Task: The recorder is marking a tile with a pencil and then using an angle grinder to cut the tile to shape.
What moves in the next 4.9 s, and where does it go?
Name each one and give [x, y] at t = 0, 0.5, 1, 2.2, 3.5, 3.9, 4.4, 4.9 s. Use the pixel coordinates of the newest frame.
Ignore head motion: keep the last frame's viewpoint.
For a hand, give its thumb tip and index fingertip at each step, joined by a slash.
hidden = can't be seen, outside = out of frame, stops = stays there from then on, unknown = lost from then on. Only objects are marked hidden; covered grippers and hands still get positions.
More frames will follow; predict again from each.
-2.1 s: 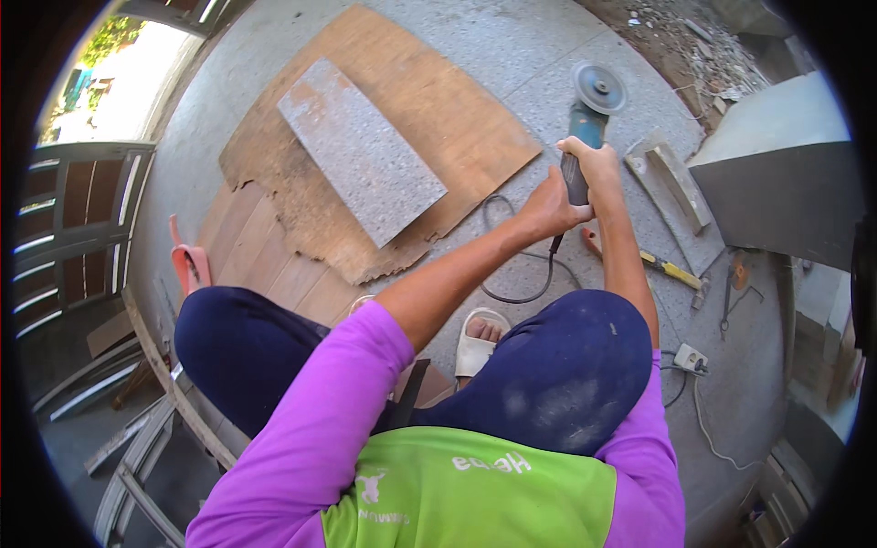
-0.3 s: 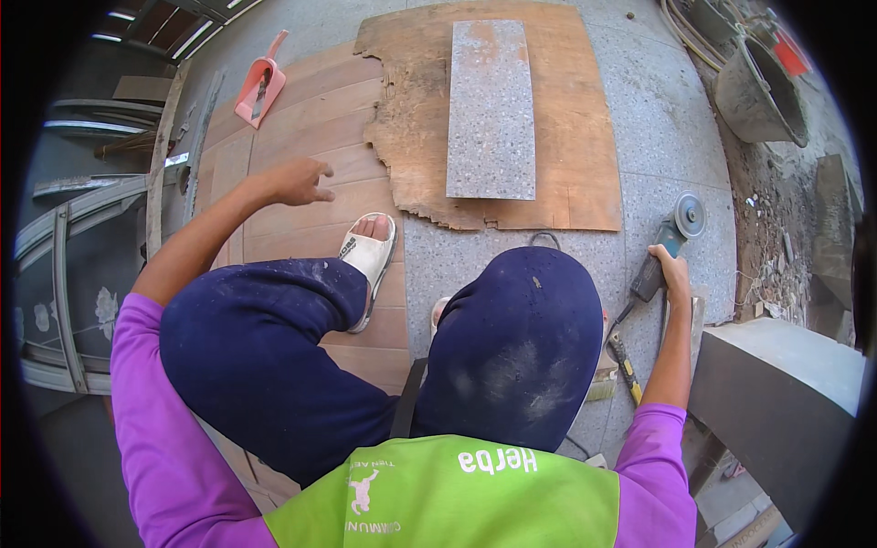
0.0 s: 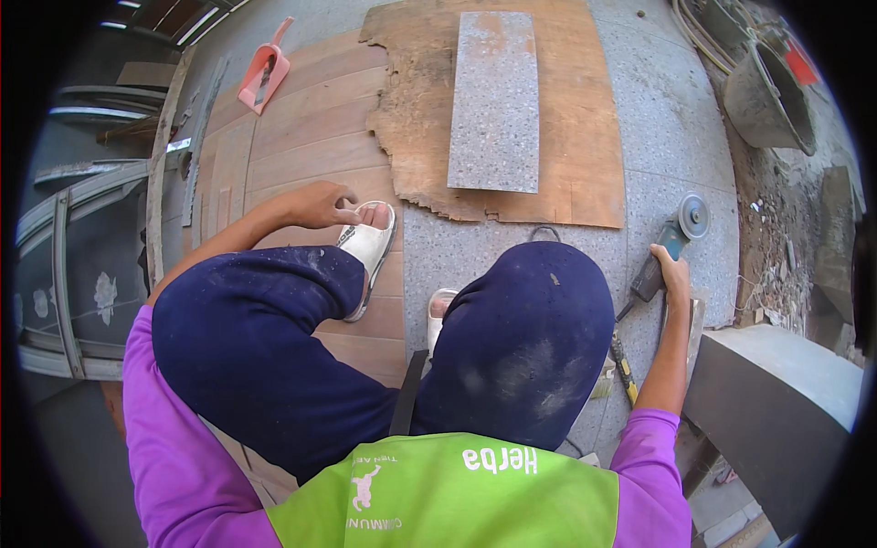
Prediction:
rectangular speckled tile with ribbed back: [496, 99] [496, 99] [487, 94] [548, 120] [226, 200] stops
left hand: [356, 222]/[352, 200] [341, 263]/[346, 265] [311, 270]/[317, 267] [336, 246]/[339, 245] [289, 396]/[279, 401] [344, 440]/[337, 449] [285, 393]/[275, 396] [248, 307]/[228, 307]
right hand: [654, 246]/[658, 256] [659, 254]/[671, 272] [523, 153]/[521, 173] [609, 190]/[607, 202] [330, 129]/[340, 116] [342, 179]/[349, 165] [302, 247]/[310, 234] [306, 246]/[314, 236]

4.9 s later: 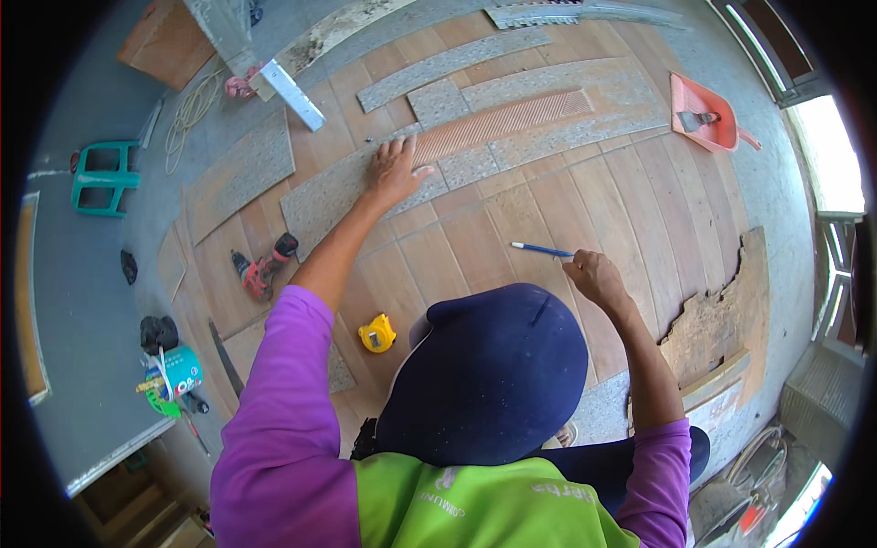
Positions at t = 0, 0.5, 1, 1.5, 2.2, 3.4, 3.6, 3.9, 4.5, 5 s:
L-shaped speckled tile: [359, 188] [359, 188] [359, 188] [359, 188] [359, 188] [390, 182] [388, 182] [379, 179] [354, 167] [358, 162]
narrow ribbed terracotta tile strip: [491, 125] [506, 145] [536, 192] [536, 210] stops
left hand: [430, 169]/[411, 134] [452, 209]/[430, 175] [489, 261]/[470, 230] [442, 236]/[414, 218] [382, 342]/[369, 326] [294, 192]/[288, 211] [286, 190]/[286, 204] [268, 179]/[279, 189] [235, 194]/[254, 178] [227, 213]/[233, 154]
right hand: [568, 265]/[577, 267] [544, 238]/[554, 248] [536, 209]/[532, 222] [560, 211]/[560, 228] [555, 215]/[565, 230] [489, 182]/[497, 178] [485, 177]/[493, 177] [481, 178]/[488, 179] [479, 189]/[485, 184] [528, 111]/[567, 75]

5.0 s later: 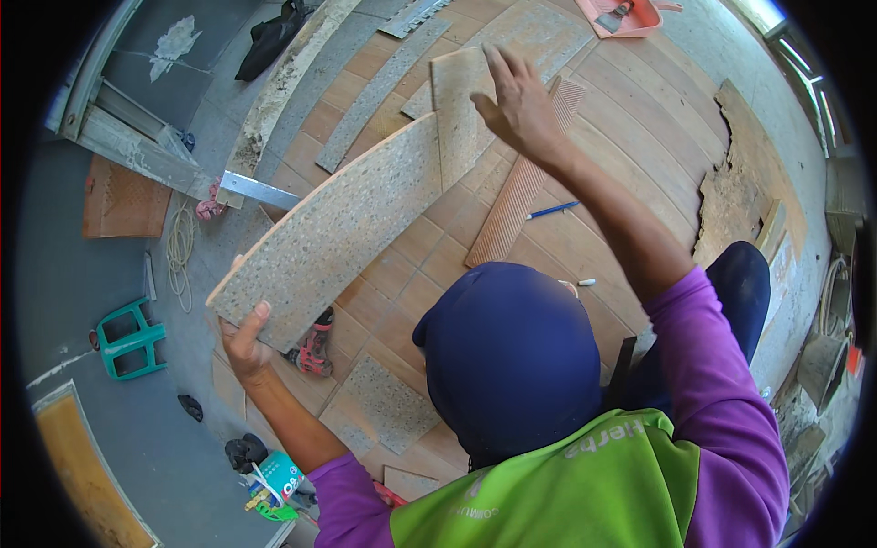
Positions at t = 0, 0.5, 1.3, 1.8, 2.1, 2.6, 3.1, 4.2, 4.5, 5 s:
rectangular speckled tile with ribbed back: [781, 271] [781, 271] [781, 271] [781, 271] [781, 271] [781, 271] [781, 271] [762, 305] [770, 312] [808, 321]
L-shaped speckled tile: [354, 212] [421, 118] [685, 176] [670, 205] [659, 210] [641, 216] [653, 223] stops
narrow ribbed terracotta tile strip: [521, 185] [521, 185] [521, 185] [521, 185] [552, 146] [527, 144] [533, 133] [527, 145] stops
blue pencil: [552, 210] [552, 210] [552, 210] [552, 210] [552, 210] [530, 180] hidden [512, 184] stops
left hand: [260, 310]/[241, 259] [278, 113]/[275, 51] [635, 173]/[628, 170] [579, 224]/[574, 201] [535, 203]/[530, 187] [505, 196]/[483, 163] [531, 181]/[524, 153] [721, 345]/[716, 318] [734, 332]/[720, 320] [800, 331]/[800, 321]
right hand: [475, 93]/[488, 43] [483, 139]/[489, 126] [693, 191]/[682, 185] [689, 192]/[690, 202] [681, 192]/[679, 205] [649, 195]/[660, 211] [668, 190]/[674, 195] [760, 313]/[756, 321] [765, 312]/[756, 322] [778, 293]/[764, 276]

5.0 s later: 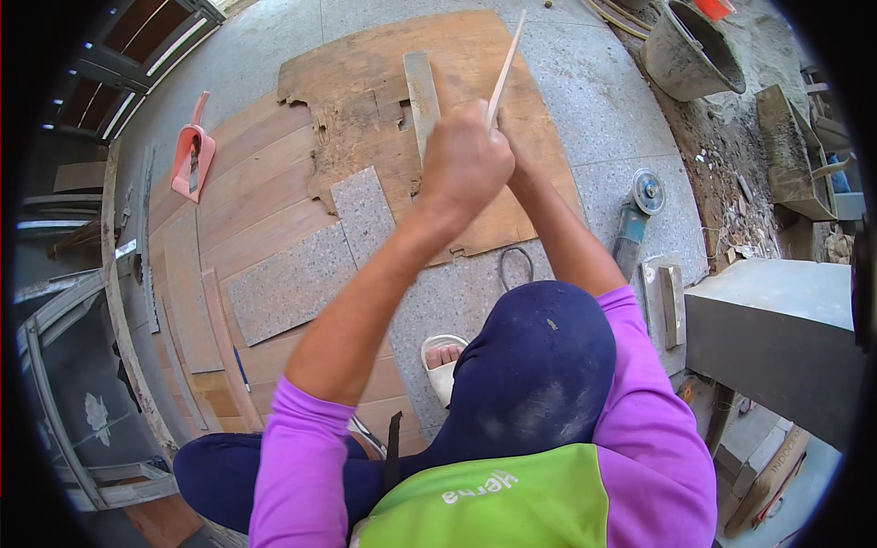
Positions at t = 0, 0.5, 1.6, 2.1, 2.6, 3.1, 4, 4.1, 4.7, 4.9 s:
rectangular speckled tile with ribbed back: [499, 96] [496, 154] [293, 289] [301, 288] [326, 281] [321, 281] [324, 276] stops
left hand: [489, 129]/[487, 116] [516, 202]/[518, 191] [247, 340]/[247, 339] [261, 346]/[254, 340] [257, 348]/[253, 346] [250, 350]/[246, 346] stops
right hand: [500, 110]/[474, 121] [539, 71]/[530, 99] [293, 257]/[312, 253] [296, 257]/[314, 247] [314, 241]/[326, 228] [428, 292]/[437, 277] [423, 282]/[430, 279] stops

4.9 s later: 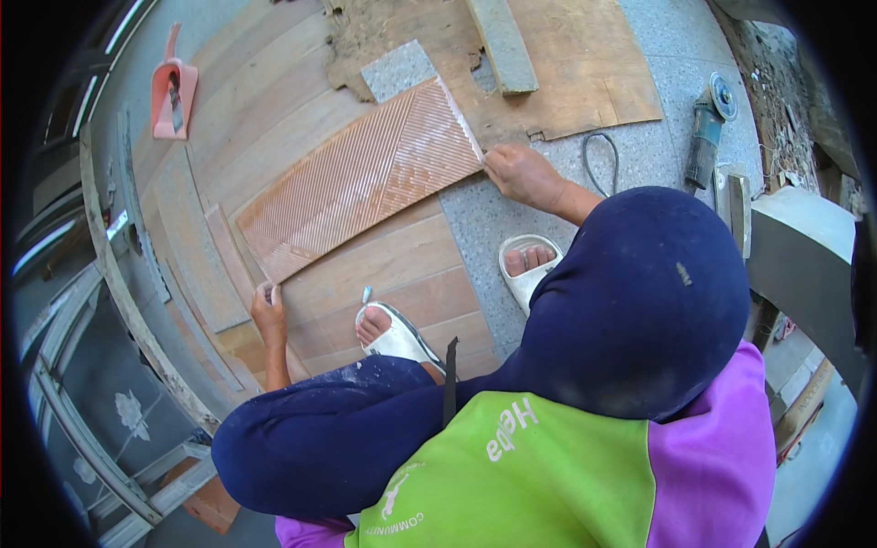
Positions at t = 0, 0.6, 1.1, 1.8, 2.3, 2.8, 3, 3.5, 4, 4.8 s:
rectangular speckled tile with ribbed back: [359, 175] [357, 179] [339, 190] [357, 177] [353, 176] [357, 176] [354, 177] [352, 177] [358, 179] [365, 178]

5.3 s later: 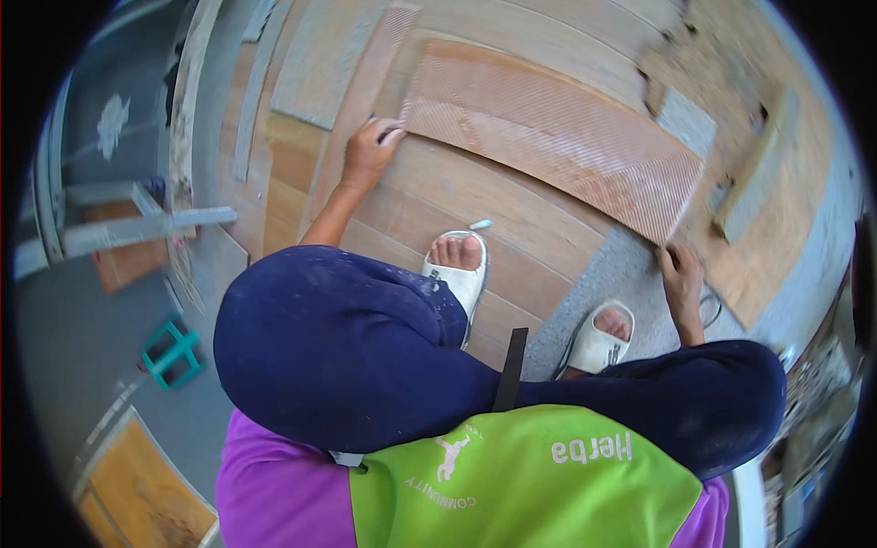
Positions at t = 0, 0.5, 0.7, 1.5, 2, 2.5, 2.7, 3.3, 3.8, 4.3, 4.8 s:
left hand: [398, 131]/[393, 124] [415, 117]/[408, 107] [417, 114]/[412, 104] [410, 143]/[400, 127] [410, 141]/[404, 130] [409, 144]/[402, 131] [408, 145]/[401, 132] [437, 57]/[428, 53] [436, 54]/[433, 48] [409, 55]/[404, 51] [372, 94]/[371, 94]
right hand: [659, 249]/[663, 248] [704, 240]/[702, 238] [711, 221]/[708, 223] [711, 216]/[709, 221] [706, 217]/[703, 220] [704, 219]/[700, 223] [703, 218]/[700, 223] [713, 200]/[707, 197] [713, 191]/[709, 186] [690, 181]/[687, 166] [658, 228]/[657, 214]

